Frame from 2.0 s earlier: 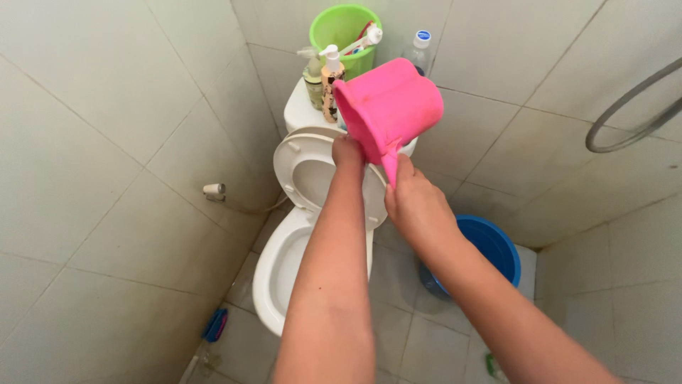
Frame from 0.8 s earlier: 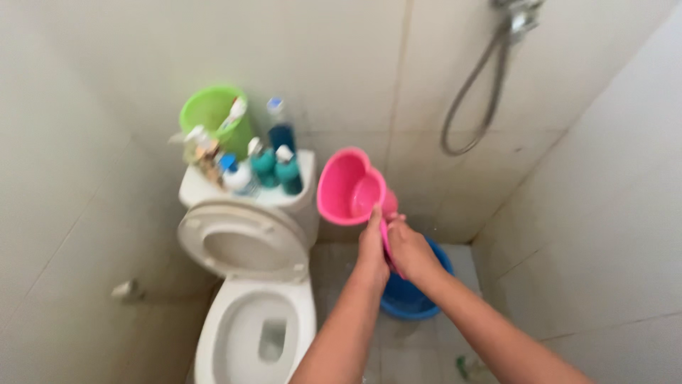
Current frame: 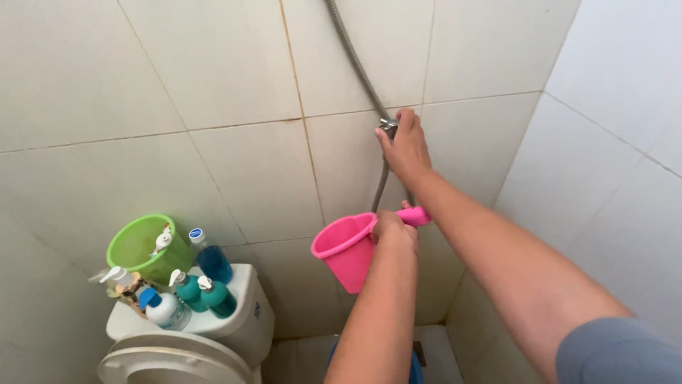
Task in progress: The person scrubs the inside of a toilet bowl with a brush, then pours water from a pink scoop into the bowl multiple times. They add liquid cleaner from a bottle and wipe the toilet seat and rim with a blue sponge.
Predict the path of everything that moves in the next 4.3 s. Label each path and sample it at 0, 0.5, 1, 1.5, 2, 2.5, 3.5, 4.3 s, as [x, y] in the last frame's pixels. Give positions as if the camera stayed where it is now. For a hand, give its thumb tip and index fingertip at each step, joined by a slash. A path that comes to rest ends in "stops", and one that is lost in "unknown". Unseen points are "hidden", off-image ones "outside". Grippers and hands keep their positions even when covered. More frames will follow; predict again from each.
pink heart-shaped water scoop: [352, 249] [369, 244] [367, 263] [370, 358] [405, 375] [394, 380] outside outside
chrome faucet handle: [389, 127] [386, 126] [394, 108] hidden hidden hidden hidden hidden
left hand: [381, 211]/[387, 218] [400, 225]/[401, 225] [391, 270]/[396, 277] outside outside outside outside outside
right hand: [379, 130]/[397, 119] [388, 128]/[400, 116] [416, 140]/[411, 129] [390, 383]/outside outside outside outside outside

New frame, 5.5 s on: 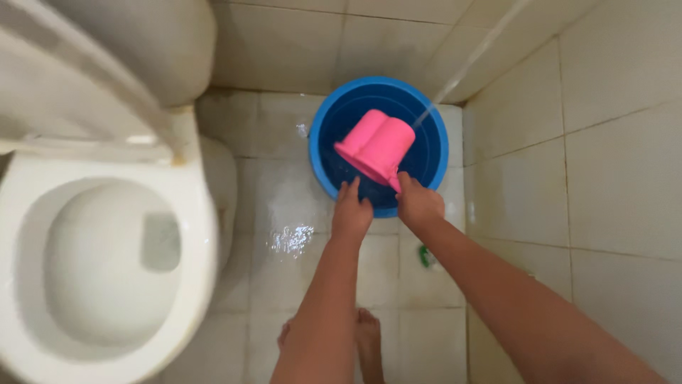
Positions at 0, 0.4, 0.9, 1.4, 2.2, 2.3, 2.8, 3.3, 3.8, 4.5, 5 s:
pink heart-shaped water scoop: [375, 147] [372, 169] [365, 142] [274, 255] outside outside outside outside outside [71, 250] [337, 166]
left hand: [363, 201]/[352, 178] [358, 212]/[354, 188] [330, 218]/[322, 196] [213, 274]/[219, 271] outside outside outside [22, 241]/[35, 239] [112, 204]/[121, 205] [147, 236]/[153, 242] [316, 195]/[300, 184]
right hand: [398, 197]/[399, 181] [385, 194]/[386, 192] [398, 181]/[397, 187] [342, 290]/[336, 260] [203, 256]/[201, 263] [186, 246]/[177, 253] [103, 196]/[68, 222] [43, 327]/[84, 304] outside [180, 309]/[155, 283] [375, 227]/[379, 207]

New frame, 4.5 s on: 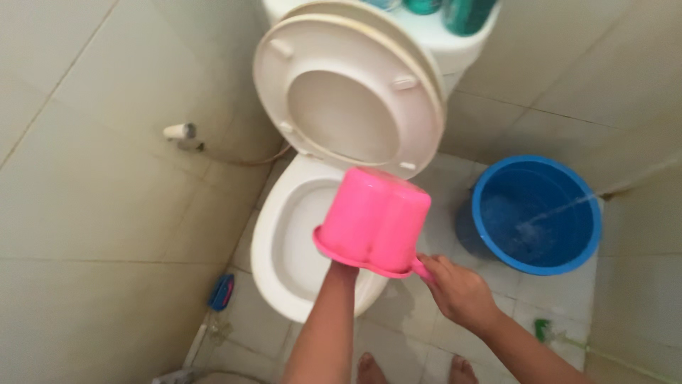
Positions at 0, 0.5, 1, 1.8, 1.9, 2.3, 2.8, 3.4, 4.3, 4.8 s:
pink heart-shaped water scoop: [373, 222] [519, 219] [533, 218] [531, 221] [509, 229] [450, 268] [317, 245] [375, 236] [439, 230] [367, 255]
left hand: [350, 233]/[352, 239] [483, 239]/[468, 227] [528, 239]/[515, 226] [437, 263]/[436, 258] [420, 262]/[418, 256] [386, 265]/[387, 258] [302, 274]/[282, 258] [333, 212]/[337, 210] [402, 226]/[409, 225] [368, 224]/[385, 216]
right hand: [425, 279]/[419, 256] [548, 276]/[549, 262] [533, 251]/[542, 246] [578, 271]/[574, 275] [566, 279]/[564, 279] [505, 319]/[504, 292] [346, 288]/[351, 268] [422, 259]/[428, 274] [463, 327]/[472, 291] [441, 344]/[431, 314]

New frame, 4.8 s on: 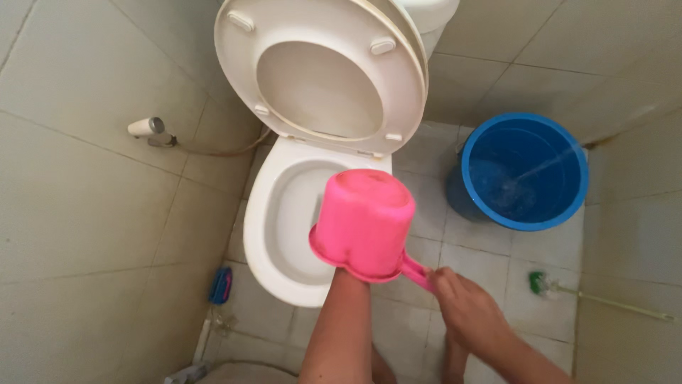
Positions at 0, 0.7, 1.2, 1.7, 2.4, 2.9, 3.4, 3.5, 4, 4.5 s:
pink heart-shaped water scoop: [363, 226] [509, 167] [491, 170] [488, 171] [468, 219] [356, 249] [355, 192] [379, 195] [398, 181] [457, 197]
left hand: [360, 196]/[376, 186] [477, 193]/[474, 190] [489, 193]/[491, 182] [485, 193]/[482, 180] [382, 218]/[388, 218] [321, 259]/[324, 258] [318, 195]/[322, 194] [338, 195]/[343, 193] [353, 193]/[354, 186] [391, 110]/[387, 112]
right hand: [444, 302]/[432, 275] [533, 212]/[539, 196] [504, 201]/[503, 194] [507, 203]/[506, 203] [531, 262]/[521, 259] [390, 273]/[395, 261] [389, 218]/[394, 225] [418, 219]/[425, 233] [396, 200]/[399, 201] [485, 236]/[484, 242]

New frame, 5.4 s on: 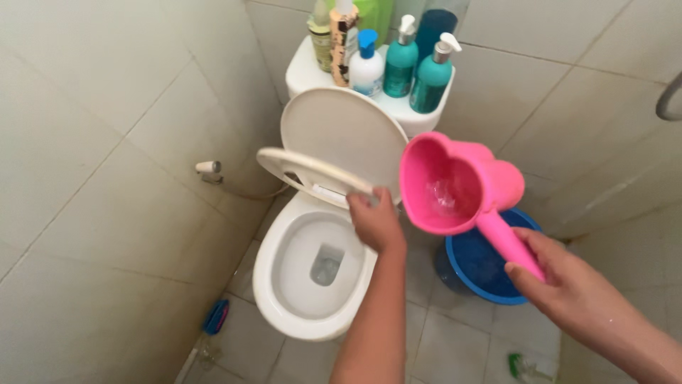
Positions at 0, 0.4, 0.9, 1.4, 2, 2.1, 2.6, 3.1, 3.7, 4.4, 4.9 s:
pink heart-shaped water scoop: [458, 186] [354, 283] [266, 249] [330, 246] [510, 251] [504, 257] [492, 272] [480, 268] [374, 262] [347, 257] [489, 273]
white toilet seat ring: [318, 177] [309, 258] [316, 270] stops
left hand: [378, 188]/[367, 200] [308, 316]/[318, 317] [286, 310]/[288, 322] [278, 308]/[270, 309] [450, 285]/[448, 292] [452, 283]/[454, 295] [447, 295]/[446, 299] [430, 314]/[434, 315] [359, 308]/[359, 311] [348, 280]/[349, 280] [478, 310]/[476, 309]
right hand: [506, 266]/[506, 236] [410, 353]/[395, 313] [321, 313]/[306, 284] [380, 314]/[371, 281] [507, 299]/[515, 292] [503, 288]/[511, 288] [498, 296]/[501, 292] [515, 305]/[510, 311] [424, 315]/[420, 291] [411, 316]/[403, 290] [493, 293]/[498, 295]

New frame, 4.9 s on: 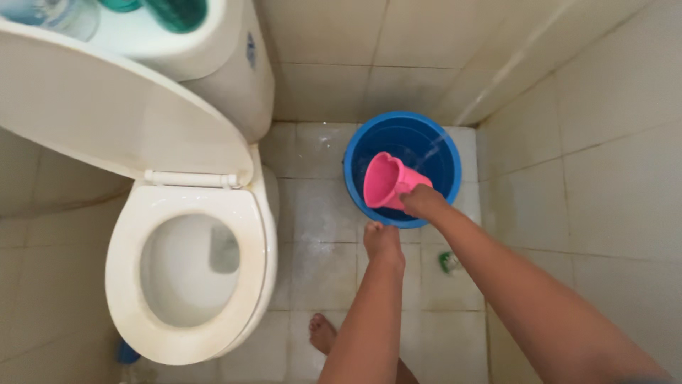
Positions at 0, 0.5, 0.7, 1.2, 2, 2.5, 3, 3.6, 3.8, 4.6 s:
pink heart-shaped water scoop: [394, 183] [388, 181] [382, 176] stops
clear bottle of blue liquid cleaner: hidden outside outside outside outside [245, 148] [195, 326] [160, 318] [161, 301] [165, 291]
left hand: [392, 226]/[389, 227] [371, 176]/[360, 166] [349, 117]/[333, 107] outside outside [229, 215]/[92, 207] outside outside outside outside
right hand: [403, 203]/[409, 202] [394, 180]/[389, 166] [360, 121]/[358, 113] outside unknown

